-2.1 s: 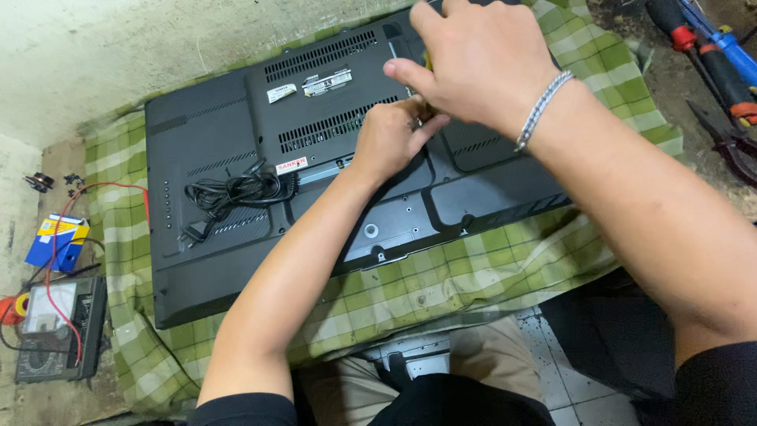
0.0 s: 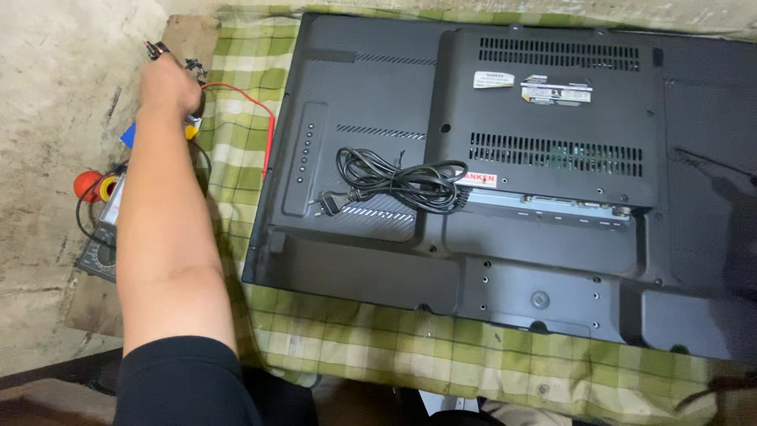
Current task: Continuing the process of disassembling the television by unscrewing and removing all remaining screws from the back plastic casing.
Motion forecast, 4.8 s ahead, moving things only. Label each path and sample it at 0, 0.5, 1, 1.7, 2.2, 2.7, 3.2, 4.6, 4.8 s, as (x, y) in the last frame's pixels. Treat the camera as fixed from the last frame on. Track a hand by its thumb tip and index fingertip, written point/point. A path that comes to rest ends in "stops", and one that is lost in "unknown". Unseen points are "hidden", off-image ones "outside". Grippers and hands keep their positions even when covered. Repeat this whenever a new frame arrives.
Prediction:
yellow and black screwdriver: hidden (668, 173) (587, 190) (521, 169) (513, 167) (511, 171) (509, 183) (540, 163) (540, 157)
bundled black power cord: (396, 185) (396, 185) (427, 278) (473, 304) stops
left hand: (185, 76)/(173, 73) (351, 37)/(351, 40) (505, 275)/(464, 247) (526, 199)/(541, 155) (513, 174)/(506, 156) (525, 180)/(496, 183) (531, 195)/(495, 191) (474, 188)/(490, 166) (474, 188)/(490, 167)

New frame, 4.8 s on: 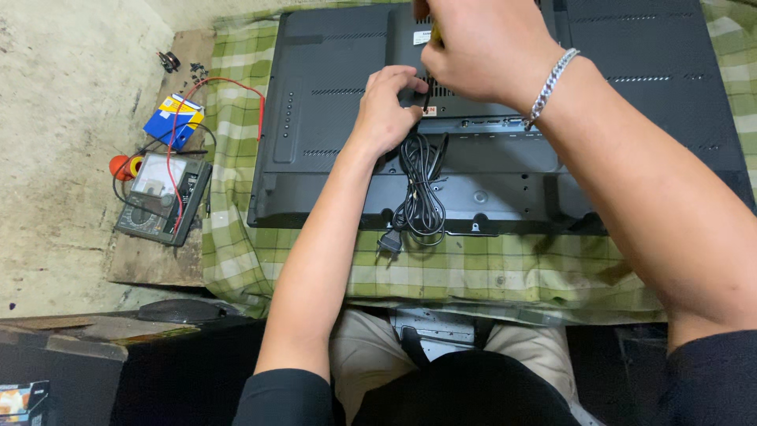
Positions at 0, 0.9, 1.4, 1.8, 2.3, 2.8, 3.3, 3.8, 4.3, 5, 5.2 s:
yellow and black screwdriver: (433, 53) (431, 71) (427, 70) (418, 45) (422, 37) (492, 80) (497, 88) (503, 86) (503, 73) (477, 86) (473, 84)
left hand: (415, 111)/(425, 93) (419, 110)/(426, 97) (437, 97)/(422, 95) (437, 96)/(410, 107) (421, 79)/(416, 93) (402, 100)/(416, 86) (403, 99)/(420, 85) (408, 109)/(431, 107) (409, 112)/(430, 100) (408, 113)/(431, 105) (407, 113)/(430, 108)
right hand: (443, 39)/(432, 17) (443, 37)/(428, 18) (396, 39)/(429, 10) (387, 55)/(414, 22) (431, 50)/(417, 15) (516, 84)/(501, 67) (522, 89)/(501, 82) (529, 86)/(506, 75) (533, 70)/(509, 58) (488, 92)/(475, 74) (479, 89)/(469, 83)

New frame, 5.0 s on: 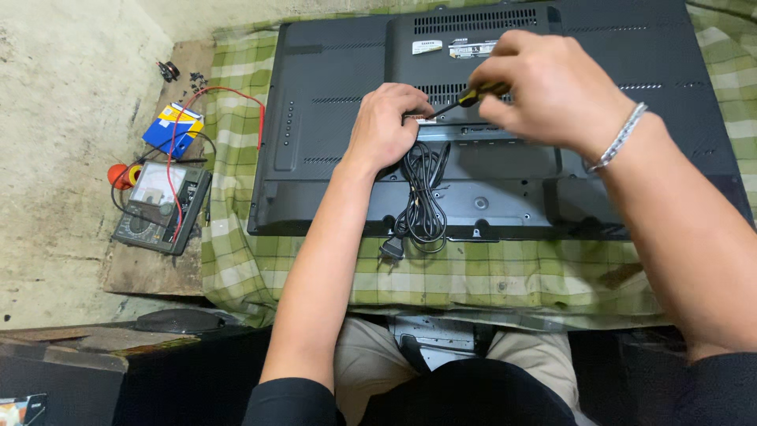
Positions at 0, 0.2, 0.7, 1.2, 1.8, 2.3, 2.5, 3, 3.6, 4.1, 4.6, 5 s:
yellow and black screwdriver: (477, 95) (473, 93) (477, 109) (487, 96) (481, 97) (480, 96) (480, 94) (456, 83) (431, 59) (429, 55) (414, 64) (406, 57)
left hand: (408, 121)/(431, 114) (407, 121)/(430, 116) (401, 123)/(427, 112) (409, 120)/(435, 113) (409, 122)/(433, 113) (409, 123)/(433, 113) (410, 124)/(432, 112) (412, 120)/(433, 111) (430, 105)/(432, 98) (414, 102)/(421, 95) (437, 99)/(436, 92) (430, 97)/(430, 96)
right hand: (487, 100)/(475, 83) (479, 97)/(469, 91) (490, 106)/(477, 102) (503, 93)/(488, 85) (497, 92)/(481, 88) (495, 91)/(480, 86) (494, 91)/(479, 84) (463, 80)/(456, 62) (437, 47)/(425, 26) (431, 57)/(423, 31) (529, 33)/outside outside

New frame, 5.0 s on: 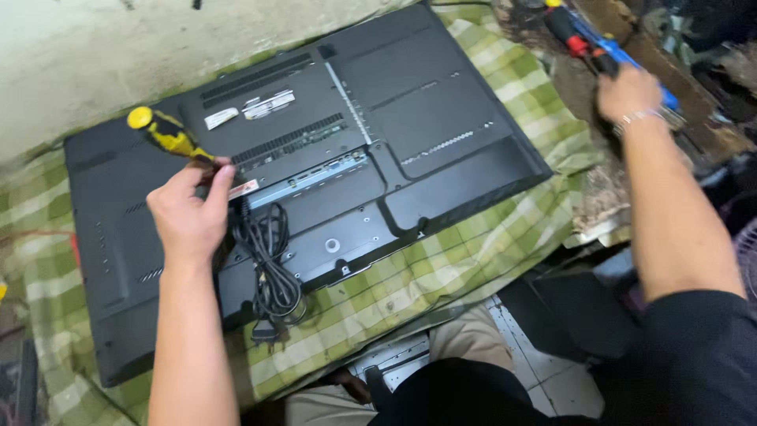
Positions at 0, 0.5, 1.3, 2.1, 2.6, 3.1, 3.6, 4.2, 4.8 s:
yellow and black screwdriver: (177, 142) (172, 132) (164, 134) (171, 132) (180, 137) (182, 145) (173, 149) (177, 148) (189, 145)
orange and black utility knife: (607, 65) (410, 29) (263, 149) (258, 145) (261, 145) (266, 148) (284, 176) (274, 174) (283, 174)
left hand: (225, 168)/(226, 166) (217, 167)/(222, 171) (211, 172)/(219, 169) (217, 172)/(221, 166) (223, 176)/(226, 169) (227, 178)/(229, 168) (224, 175)/(221, 184) stops
right hand: (601, 77)/(620, 78) (423, 61)/(408, 24) (276, 168)/(254, 174) (269, 171)/(247, 180) (269, 169)/(248, 179) (269, 175)/(254, 172) (266, 175)/(262, 170) (258, 173)/(258, 170) (264, 174)/(263, 171)

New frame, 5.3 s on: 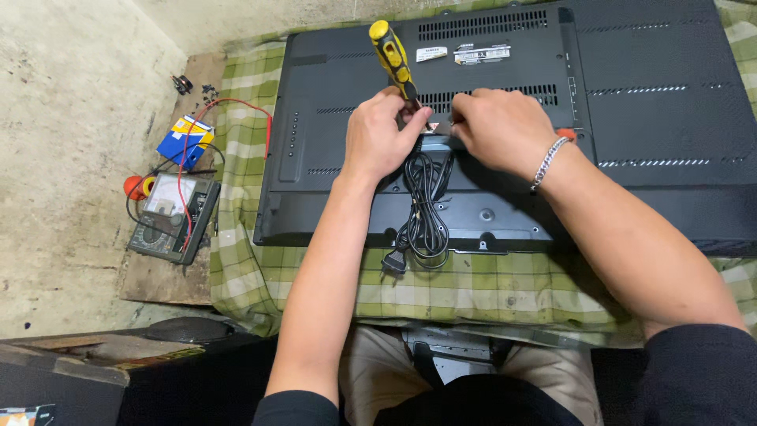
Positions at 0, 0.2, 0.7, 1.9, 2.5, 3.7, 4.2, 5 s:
yellow and black screwdriver: (396, 67) (396, 62) (394, 60) (380, 64) (383, 66) (387, 73) (395, 70) (408, 66)
orange and black utility knife: (511, 130) (506, 136) (502, 136) (516, 124) (515, 88) stops
left hand: (426, 112)/(408, 123) (421, 107)/(409, 118) (423, 105)/(407, 114) (415, 98)/(405, 107) (416, 101)/(407, 109) (422, 106)/(412, 116) (425, 111)/(407, 126) (431, 113)/(420, 118)
right hand: (462, 123)/(461, 119) (459, 128)/(459, 123) (455, 128)/(456, 122) (465, 121)/(451, 110) (467, 122)/(446, 127) (449, 131)/(443, 126) (458, 127)/(442, 126) (455, 124)/(440, 123)

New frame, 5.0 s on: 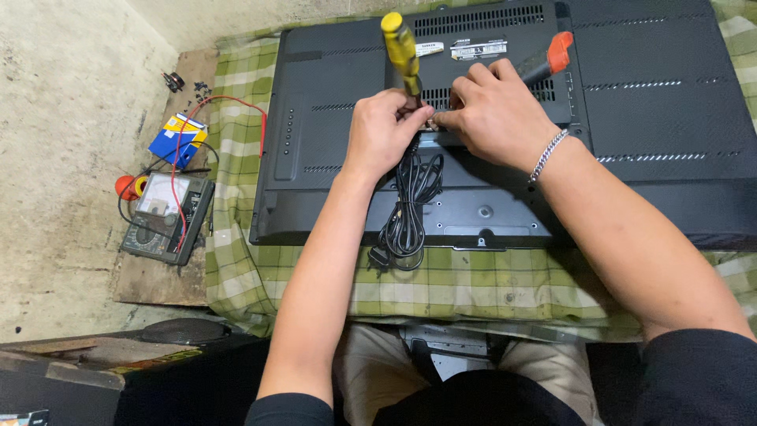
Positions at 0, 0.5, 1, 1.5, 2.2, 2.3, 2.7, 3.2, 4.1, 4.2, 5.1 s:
yellow and black screwdriver: (405, 62) (395, 64) (395, 60) (414, 55) (429, 56) (425, 51) (439, 59) (429, 57) (428, 26) (415, 23) outside
orange and black utility knife: (512, 80) (513, 82) (513, 84) (512, 84) (521, 82) (528, 81) (565, 87) stops
left hand: (428, 109)/(418, 115) (423, 108)/(424, 113) (430, 104)/(421, 108) (434, 107)/(413, 115) (437, 108)/(415, 114) (433, 107)/(428, 104) (442, 113)/(415, 115) (435, 102)/(427, 106) (355, 85)/(369, 63) (359, 80)/(379, 56) (354, 75)/(364, 37)
right hand: (453, 120)/(437, 119) (454, 122)/(440, 121) (458, 119)/(440, 123) (455, 122)/(442, 121) (452, 125)/(442, 114) (457, 112)/(448, 105) (433, 36)/(437, 19) (398, 70)/(409, 28) outside outside outside

